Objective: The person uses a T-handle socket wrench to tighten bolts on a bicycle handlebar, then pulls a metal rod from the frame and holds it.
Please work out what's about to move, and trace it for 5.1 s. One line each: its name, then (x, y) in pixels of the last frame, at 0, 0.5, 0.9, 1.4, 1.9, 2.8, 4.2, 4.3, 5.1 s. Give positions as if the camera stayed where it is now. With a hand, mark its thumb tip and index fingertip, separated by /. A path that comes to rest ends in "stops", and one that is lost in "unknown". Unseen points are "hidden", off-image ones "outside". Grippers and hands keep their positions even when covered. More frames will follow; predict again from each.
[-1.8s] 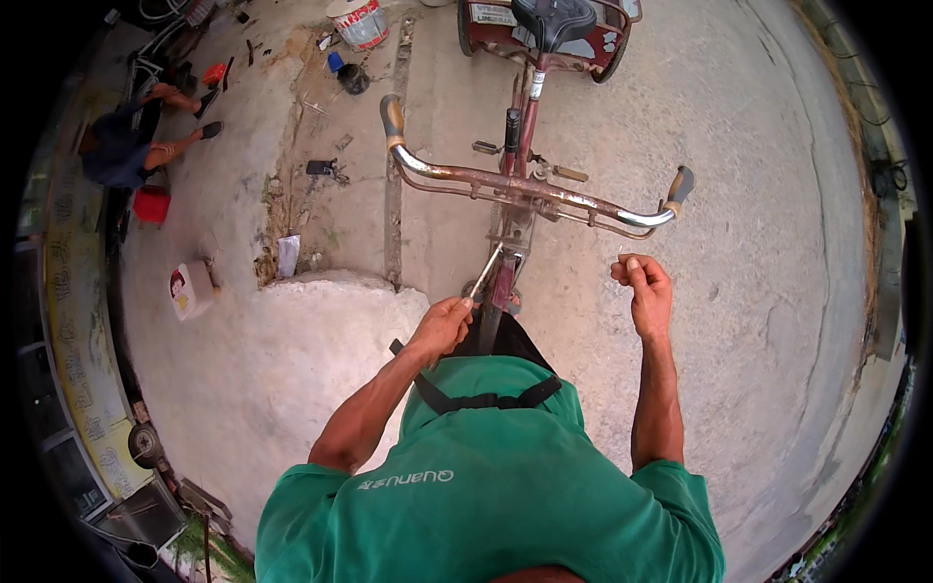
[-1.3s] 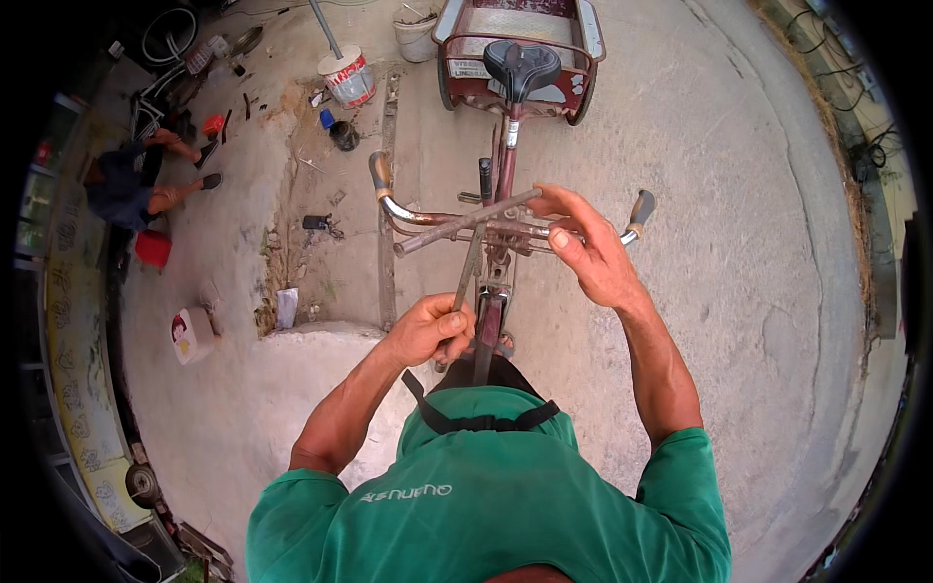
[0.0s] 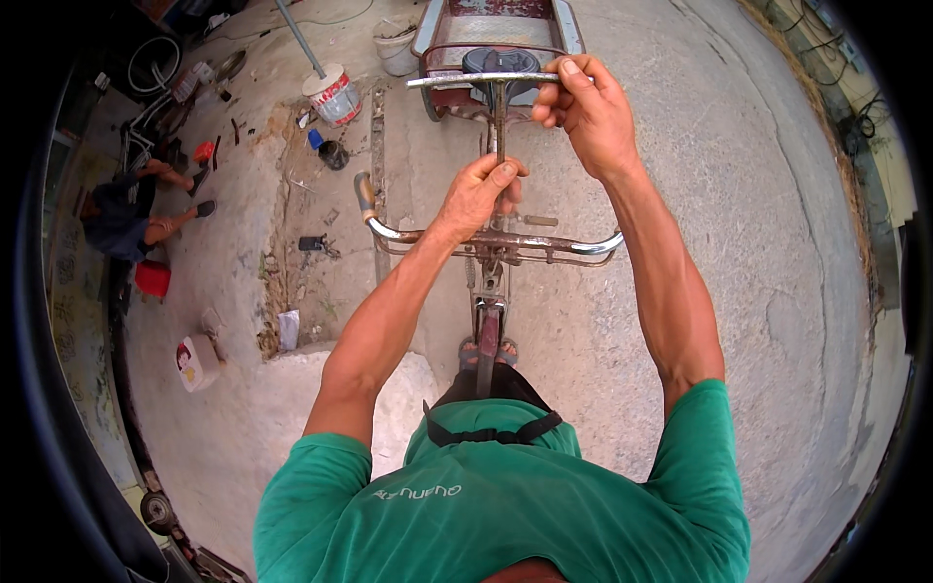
metal T-handle socket wrench: (500, 120) (500, 126) (505, 125) (495, 124) (496, 126) (486, 149) (466, 136) (461, 133) (480, 130)
left hand: (513, 163)/(522, 177) (456, 98)/(484, 98) (455, 58)/(491, 63) (460, 50)/(485, 67) (484, 63)/(492, 72) (520, 103)/(492, 102) (459, 124)/(463, 77) (459, 114)/(462, 69) (515, 79)/(487, 76)
right hand: (566, 61)/(547, 71) (566, 69)/(539, 78) (576, 76)/(552, 89) (541, 99)/(536, 107) (544, 229)/(561, 231) (543, 232)/(554, 238) stops

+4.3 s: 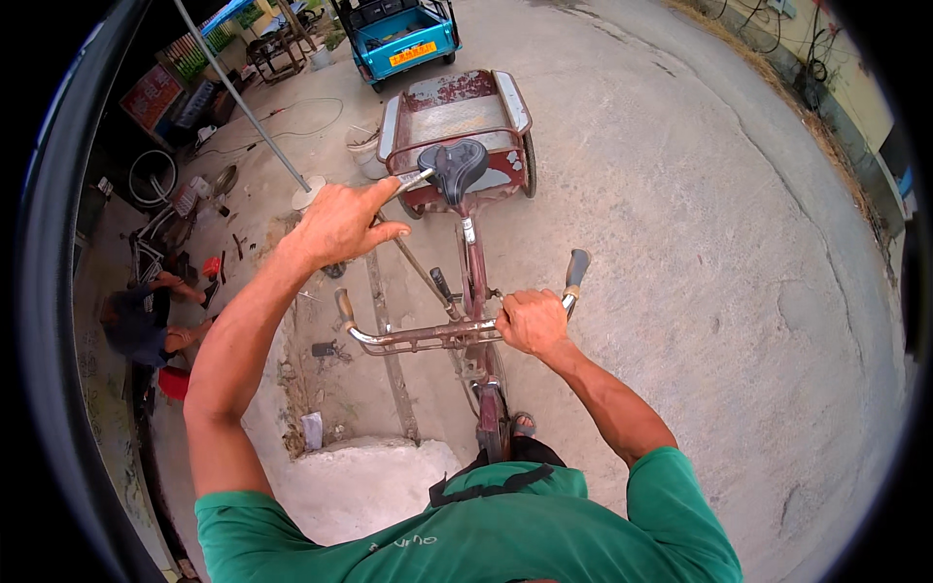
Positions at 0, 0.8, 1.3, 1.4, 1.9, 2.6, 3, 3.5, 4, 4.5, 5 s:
metal T-handle socket wrench: (401, 246) (410, 243) (423, 252) (426, 257) (425, 254) (422, 242) (414, 247) (422, 242) (430, 238) (418, 235) (418, 243)
left hand: (396, 231)/(390, 190) (426, 192)/(408, 193) (440, 195)/(431, 197) (432, 196)/(428, 200) (426, 192)/(421, 208) (412, 199)/(422, 215) (408, 186)/(380, 179) (419, 178)/(424, 190) (439, 183)/(438, 199) (415, 172)/(417, 179) (417, 166)/(411, 177)

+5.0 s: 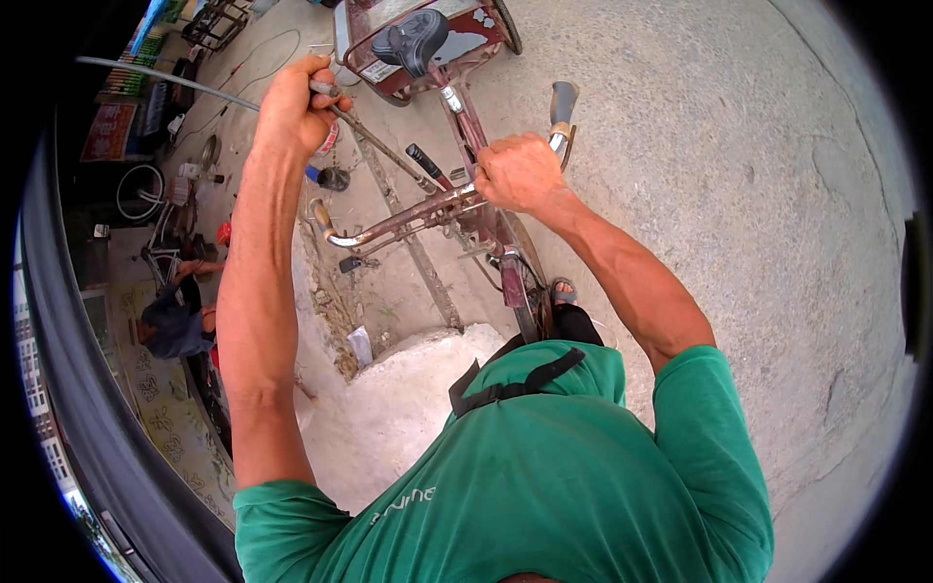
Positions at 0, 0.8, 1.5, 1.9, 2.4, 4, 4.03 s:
metal T-handle socket wrench: (357, 127) (339, 124) (353, 121) (358, 124) (343, 121) (332, 128) (331, 129)
left hand: (326, 51)/(323, 65) (327, 56)/(322, 77) (360, 66)/(354, 70) (343, 99)/(323, 91) (320, 119)/(323, 92) (317, 91)/(319, 91) (321, 90)/(322, 90)

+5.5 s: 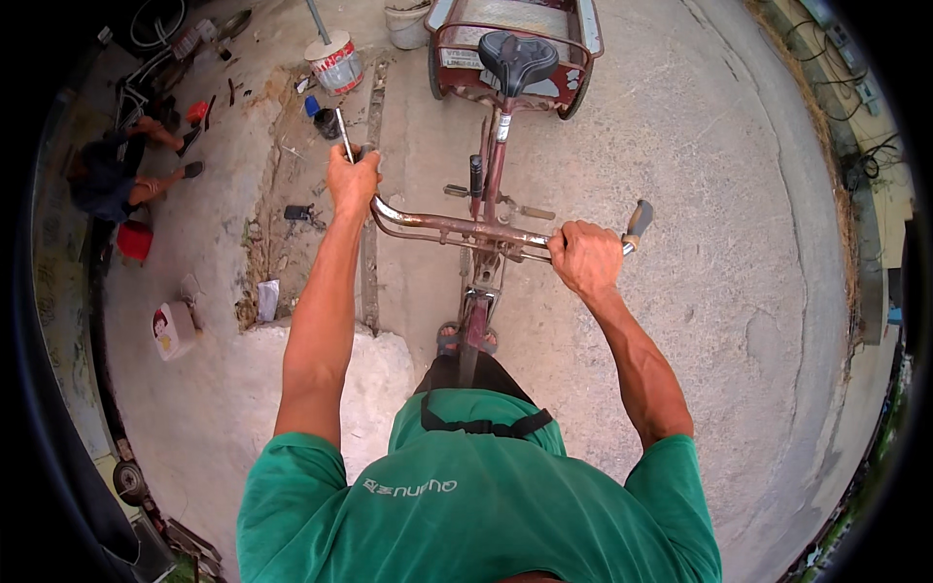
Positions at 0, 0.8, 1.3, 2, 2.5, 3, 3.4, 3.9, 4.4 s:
metal T-handle socket wrench: (348, 152) (349, 153) (345, 160) (338, 166) (322, 163) (426, 125) (471, 130) (506, 127) (529, 147)
left hand: (374, 153)/(357, 152) (374, 155)/(357, 152) (371, 160)/(354, 159) (367, 163)/(350, 163) (315, 146)/(311, 160) (411, 61)/(398, 54) (476, 89)/(463, 78) (531, 71)/(499, 63) (582, 100)/(554, 90)

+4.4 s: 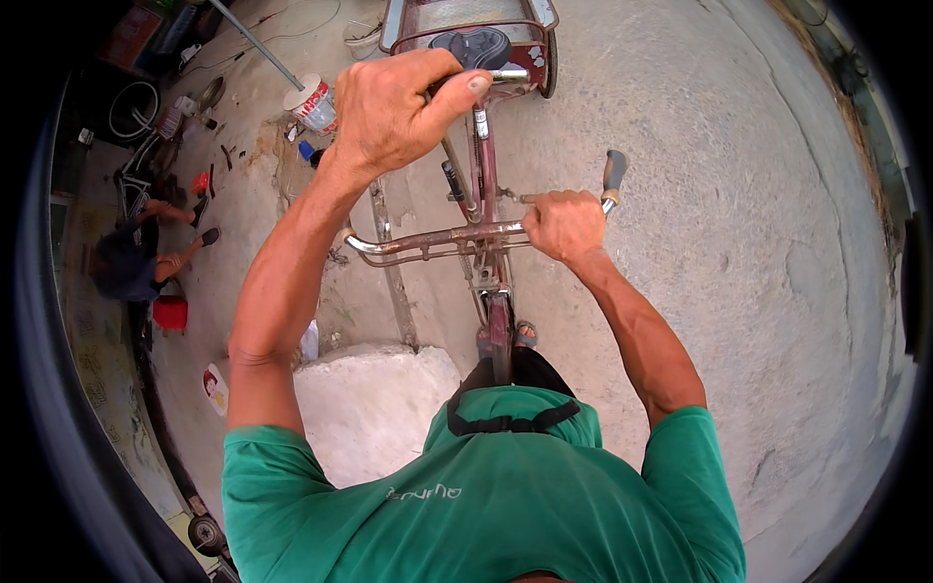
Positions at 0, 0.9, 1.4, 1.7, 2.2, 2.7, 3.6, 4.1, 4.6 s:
metal T-handle socket wrench: (448, 146) (435, 137) (466, 148) (494, 236) (444, 167) (443, 162) (461, 147) (414, 133) (446, 119)
left hand: (479, 81)/(457, 81) (438, 67)/(461, 101) (508, 122)/(507, 134) (490, 191)/(527, 248) (476, 103)/(444, 111) (471, 108)/(460, 141) (509, 143)/(408, 89) (422, 113)/(385, 81) (436, 140)/(427, 76)
right hand: (534, 209)/(547, 216) (539, 210)/(549, 215) (537, 209)/(549, 215) (540, 217)/(550, 218) (535, 210)/(545, 215) (536, 209)/(547, 216) (359, 16)/(316, 37) (347, 55)/(333, 63) (434, 25)/(411, 49)

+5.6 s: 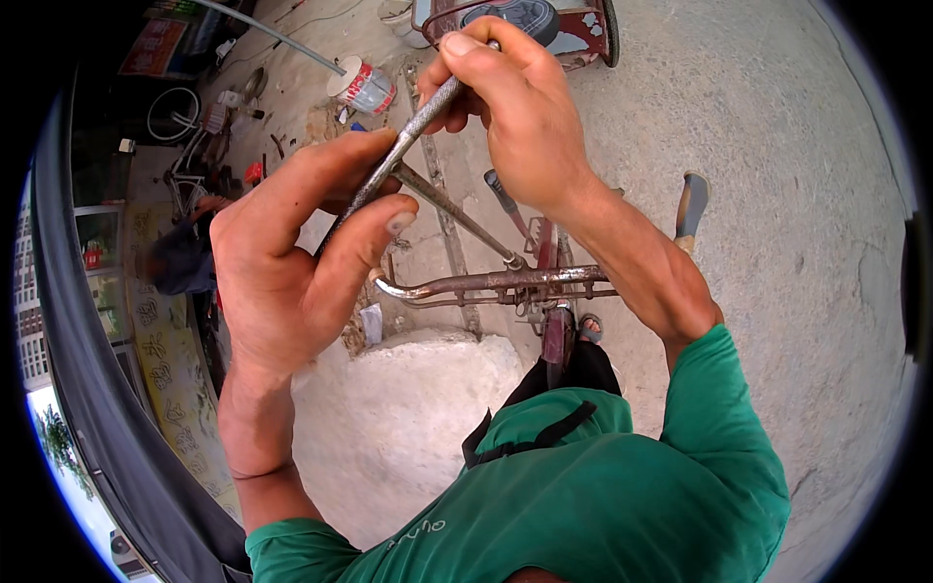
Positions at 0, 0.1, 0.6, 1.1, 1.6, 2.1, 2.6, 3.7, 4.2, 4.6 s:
metal T-handle socket wrench: (433, 195) (431, 197) (416, 197) (417, 188) (421, 196) (423, 189) (402, 233) (405, 232) (404, 239) (410, 218)
left hand: (391, 207)/(377, 136) (384, 212)/(370, 140) (376, 203)/(351, 154) (370, 163)/(365, 144) (307, 131)/(354, 128) (388, 167)/(381, 148) (357, 225)/(352, 188) (357, 225)/(353, 206) (355, 239)/(348, 220) (345, 197)/(352, 215)
right hand: (448, 39)/(435, 74) (450, 42)/(439, 77) (442, 123)/(446, 100) (445, 79)/(436, 84) (444, 160)/(461, 100) (442, 91)/(434, 93) (428, 159)/(387, 127) (430, 144)/(385, 126) (427, 156)/(382, 147) (421, 94)/(379, 90)

